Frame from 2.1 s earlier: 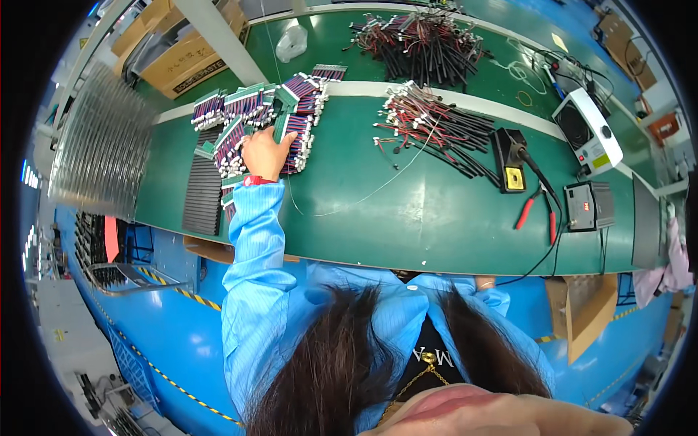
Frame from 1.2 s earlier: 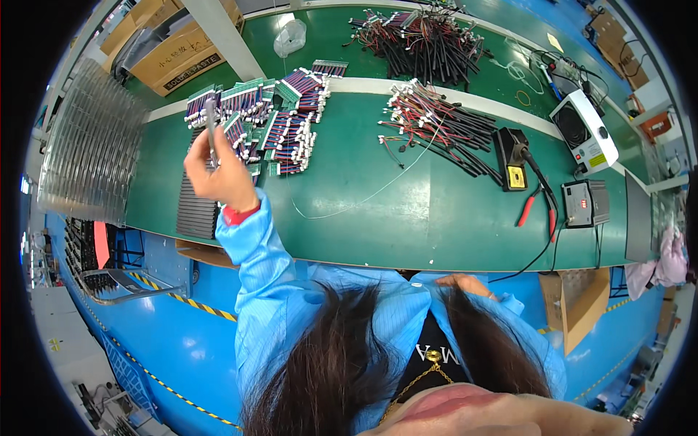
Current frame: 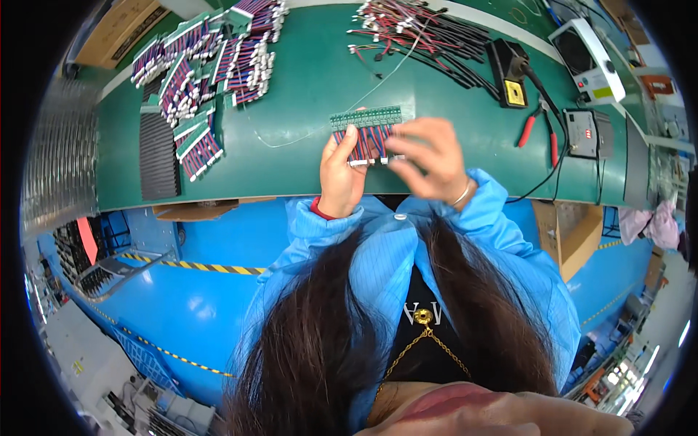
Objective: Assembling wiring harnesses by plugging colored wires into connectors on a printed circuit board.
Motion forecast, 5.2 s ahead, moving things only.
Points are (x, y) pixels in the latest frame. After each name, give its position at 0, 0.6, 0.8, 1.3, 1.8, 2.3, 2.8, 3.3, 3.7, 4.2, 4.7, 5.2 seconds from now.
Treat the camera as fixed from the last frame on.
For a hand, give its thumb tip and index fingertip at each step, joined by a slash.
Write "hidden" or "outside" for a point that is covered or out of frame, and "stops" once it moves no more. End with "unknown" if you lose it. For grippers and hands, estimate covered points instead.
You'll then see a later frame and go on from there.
green circuit board strip with colored wires: (366, 133) (361, 138) (366, 137) (388, 140) (396, 151) (403, 151) stops
black-sleeved wire harness with white connectors: hidden (435, 51) (444, 68) (423, 73) (428, 77) (447, 105) (451, 119) (437, 110) (415, 90) (420, 99) (449, 76) (434, 69)
black-sleeved wire harness with white connectors: hidden hidden hidden hidden hidden (446, 94) (446, 94) (446, 94) (446, 94) (409, 99) (385, 93) (386, 85)
thin silver solder wire: (333, 122) (333, 122) (333, 122) (333, 122) (333, 122) (333, 122) (376, 114) (336, 66) (299, 111) stops
left hand: (349, 131)/(360, 112) (347, 132)/(354, 124) (350, 131)/(358, 122) (385, 153)/(392, 127) (400, 175)/(412, 157) (400, 156)/(407, 130) (375, 113)/(373, 103) (342, 75)/(336, 74) (383, 127)/(370, 114) (399, 119)/(393, 103) (362, 83)/(362, 82) (358, 70)/(360, 71)
right hand: (397, 161)/(391, 144) (446, 44)/(452, 45) (462, 73)/(464, 72) (424, 80)/(430, 74) (438, 87)/(443, 85) (464, 114)/(467, 114) (464, 123)/(464, 115) (440, 77)/(437, 65) (422, 96)/(426, 89) (424, 104)/(425, 106) (475, 82)/(464, 86) (452, 64)/(448, 69)

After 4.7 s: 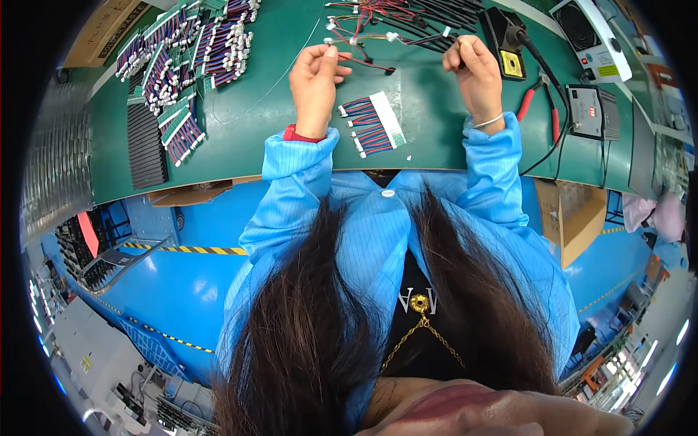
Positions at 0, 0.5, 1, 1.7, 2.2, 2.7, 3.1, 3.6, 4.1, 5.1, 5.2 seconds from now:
black-sleeved wire harness with white connectors: (434, 41) (418, 35) (486, 77) (441, 83) (452, 114) (444, 120) (450, 134) (450, 144) (458, 138) (446, 140) (448, 138)
black-sleeved wire harness with white connectors: (360, 61) (364, 53) (324, 37) stops
left hand: (340, 53)/(341, 52) (334, 41)/(338, 41) (278, 37)/(280, 32) (438, 103)/(435, 74) (431, 111)/(435, 102) (426, 111)/(431, 106) (424, 115)/(424, 106) (433, 133)/(432, 117) (431, 139)/(418, 117) (428, 142)/(420, 132) (426, 144)/(418, 134)
right hand: (463, 47)/(451, 52) (438, 30)/(433, 35) (513, 65)/(502, 63) (472, 88)/(465, 88) (449, 113)/(455, 100) (455, 114)/(457, 104) (475, 118)/(468, 109) (468, 105)/(456, 104) (471, 114)/(467, 109) (447, 129)/(451, 125) (451, 130)/(459, 125)

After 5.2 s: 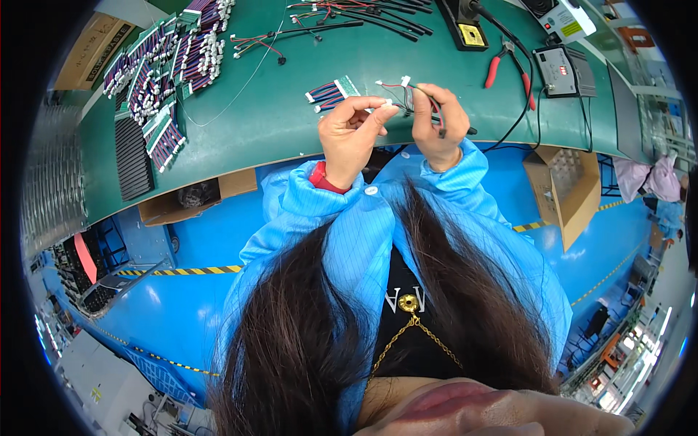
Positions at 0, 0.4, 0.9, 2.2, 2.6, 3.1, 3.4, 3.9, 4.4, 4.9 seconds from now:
green circuit board strip with colored wires: (332, 93) (332, 93) (332, 93) (343, 105) (347, 108) (360, 119) (361, 104) (352, 101) (336, 109) (314, 105)
black-sleeved wire harness with white connectors: (412, 105) (414, 115) (401, 135) (418, 149) (435, 135) (434, 170) (430, 168) (420, 169) (413, 168) (422, 151)
left hand: (392, 113)/(382, 104) (390, 120)/(381, 109) (384, 136)/(381, 123) (345, 105)/(332, 91) (346, 104)/(331, 82) (365, 114)/(354, 89) (355, 105)/(355, 78) (387, 126)/(387, 117) (368, 128)/(368, 119) (341, 118)/(347, 111)
right hand: (415, 98)/(420, 89) (430, 114)/(433, 108) (396, 116)/(385, 109) (404, 123)/(401, 121) (428, 98)/(423, 98) (397, 138)/(396, 143) (405, 129)/(402, 133) (401, 128)/(399, 128) (398, 127)/(393, 128) (389, 107)/(383, 111)

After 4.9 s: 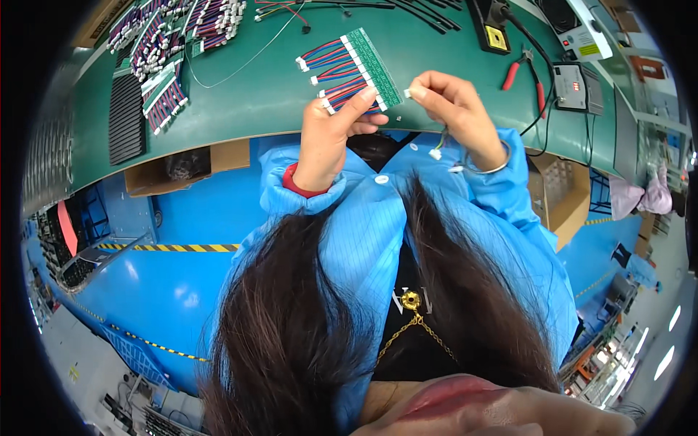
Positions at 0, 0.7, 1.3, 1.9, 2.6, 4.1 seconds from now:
green circuit board strip with colored wires: (351, 73) (359, 77) (357, 82) (358, 84) (356, 81) (399, 152)
black-sleeved wire harness with white connectors: (445, 140) (438, 143) (433, 142) (433, 140) (434, 138) (428, 109)
left hand: (368, 94)/(372, 89) (378, 95)/(376, 92) (377, 93)/(377, 93) (380, 96)/(381, 96) (380, 96)/(379, 93) (390, 127)/(401, 113)
right hand: (417, 91)/(410, 95) (413, 98)/(410, 106) (412, 97)/(411, 107) (413, 99)/(412, 107) (409, 100)/(405, 105) (424, 107)/(422, 94)

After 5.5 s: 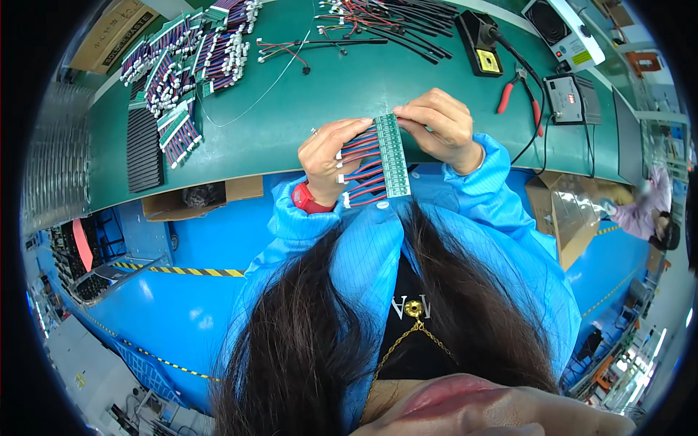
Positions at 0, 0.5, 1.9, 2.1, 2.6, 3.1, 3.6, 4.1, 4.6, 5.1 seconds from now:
green circuit board strip with colored wires: (376, 160) (356, 144) (319, 140) (309, 133) (299, 138) (311, 128) (355, 108) (350, 102) (342, 110) (354, 112)
black-sleeved wire harness with white connectors: (401, 118) (379, 105) (333, 103) (330, 92) (308, 92) (352, 83) (393, 94) (409, 123) (410, 121) (413, 128)
black-sleeved wire harness with white connectors: (316, 44) (316, 44) (316, 44) (316, 44) (296, 47) (408, 9) (436, 33) (414, 57) (456, 50) (477, 107)
left hand: (369, 153)/(371, 124) (356, 141)/(351, 111) (322, 118)/(326, 105) (303, 111)/(305, 103) (279, 114)/(282, 105) (309, 104)/(322, 87) (345, 117)/(360, 108) (343, 126)/(346, 125) (347, 129)/(347, 126) (350, 120)/(351, 114)
right hand: (400, 120)/(398, 111) (382, 105)/(375, 98) (341, 98)/(324, 97) (311, 78)/(291, 64) (283, 43)/(282, 34) outside outside (399, 13)/(398, 23) (503, 38)/(490, 33) (459, 68)/(450, 60)

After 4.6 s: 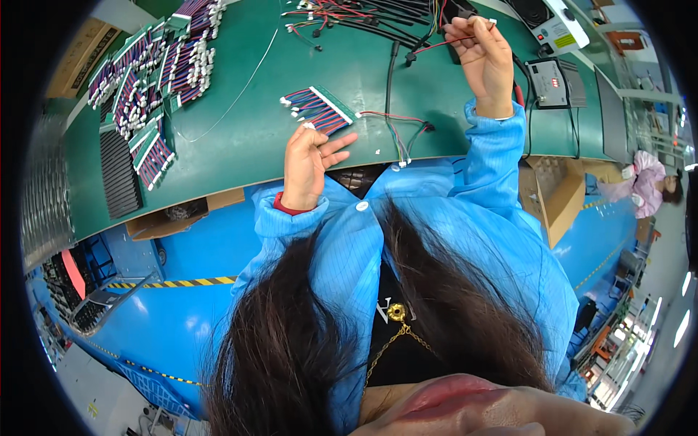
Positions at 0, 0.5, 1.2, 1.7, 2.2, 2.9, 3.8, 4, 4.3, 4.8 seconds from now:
green circuit board strip with colored wires: (318, 111) (331, 112) (341, 111) (348, 110) (353, 109) (361, 108) (363, 109) (364, 107) (365, 107) (359, 105)
black-sleeved wire harness with white connectors: (390, 118) (394, 124) (390, 133) (388, 152) (388, 159) (386, 165) (383, 171) stops
black-sleeved wire harness with white connectors: (436, 39) (472, 98) (419, 117) (404, 150) (399, 154) (390, 158) (385, 162) (384, 162) stops
left hand: (325, 132)/(324, 128) (327, 121)/(328, 114) (353, 120)/(343, 112) (367, 124)/(349, 111) (373, 123)/(356, 108) stops
right hand: (489, 27)/(475, 22) (442, 61)/(432, 52) (426, 95)/(421, 85) (392, 132)/(388, 130) (396, 128)/(394, 131) (401, 129)/(397, 131) (406, 129)/(400, 127) (406, 129)/(400, 128) (405, 130)/(399, 129) (397, 125)/(395, 126)

